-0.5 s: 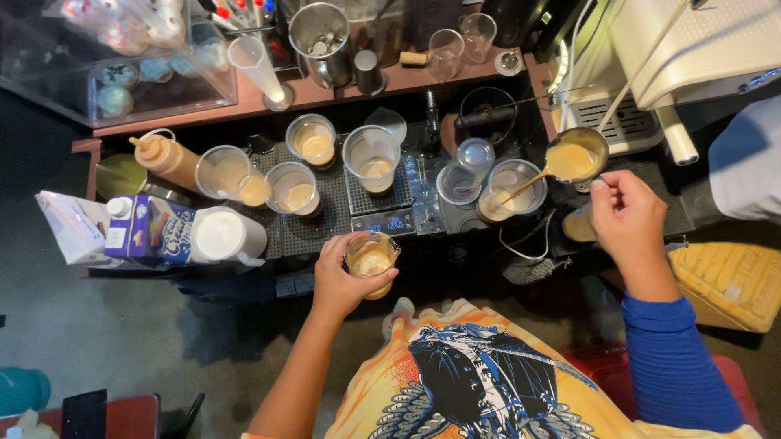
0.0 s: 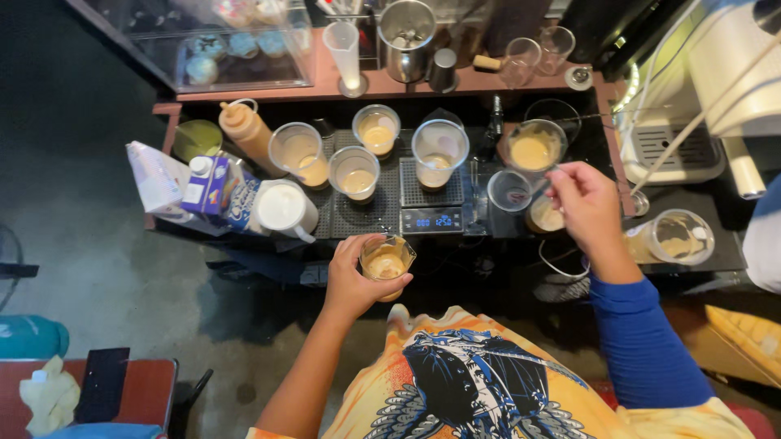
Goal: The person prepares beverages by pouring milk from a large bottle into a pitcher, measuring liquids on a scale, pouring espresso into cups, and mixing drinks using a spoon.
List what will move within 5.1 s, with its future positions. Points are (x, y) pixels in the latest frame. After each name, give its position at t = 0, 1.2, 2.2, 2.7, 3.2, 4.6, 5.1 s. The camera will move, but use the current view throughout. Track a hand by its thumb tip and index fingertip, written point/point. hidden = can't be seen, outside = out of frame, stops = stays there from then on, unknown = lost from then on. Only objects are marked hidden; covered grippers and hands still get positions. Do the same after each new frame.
small glass espresso measuring cup: (386, 263) (375, 223) (417, 243) (614, 310) (725, 324) (745, 342) (742, 330)
small dark metal measuring cup with handle: (533, 148) (400, 58) (587, 166) outside outside outside outside
left hand: (405, 277)/(381, 240) (401, 245)/(371, 214) (425, 280)/(410, 230) (575, 337)/(568, 275) (641, 347)/(662, 285) (652, 359)/(665, 294) (663, 351)/(664, 283)
right hand: (556, 175)/(551, 175) (459, 141)/(460, 135) (522, 266)/(514, 268) (633, 333)/(621, 335) (652, 352)/(641, 355) (643, 357)/(632, 360) (655, 346)/(645, 349)

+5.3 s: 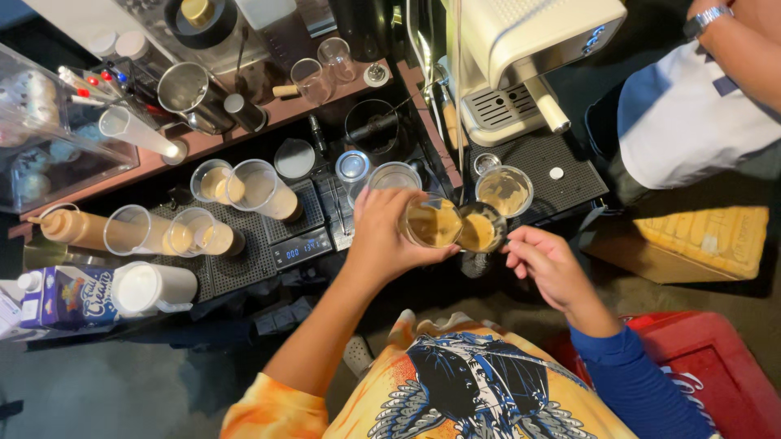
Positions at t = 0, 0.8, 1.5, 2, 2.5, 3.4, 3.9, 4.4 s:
small glass espresso measuring cup: (432, 223) (411, 207) (418, 190) (539, 76) (529, 100) outside stops
small dark metal measuring cup with handle: (478, 228) outside (576, 82) (607, 79) (607, 79) (607, 79) (607, 79) hidden
clear plastic cup with brown smears: (503, 191) (503, 191) (503, 191) (503, 191) (503, 191) (567, 129) (552, 116) (554, 117)
left hand: (452, 255)/(423, 200) (430, 228)/(404, 196) (439, 217)/(418, 178) (552, 113)/(523, 54) (545, 116)/(507, 87) (530, 166)/(519, 118) (434, 210)/(434, 196) (444, 195)/(445, 184)
right hand: (515, 244)/(508, 246) (576, 136)/(576, 129) (605, 158)/(601, 157) (587, 174)/(579, 175) (571, 191)/(567, 196) (547, 164)/(584, 121) (547, 150)/(577, 105) (542, 145)/(577, 111)

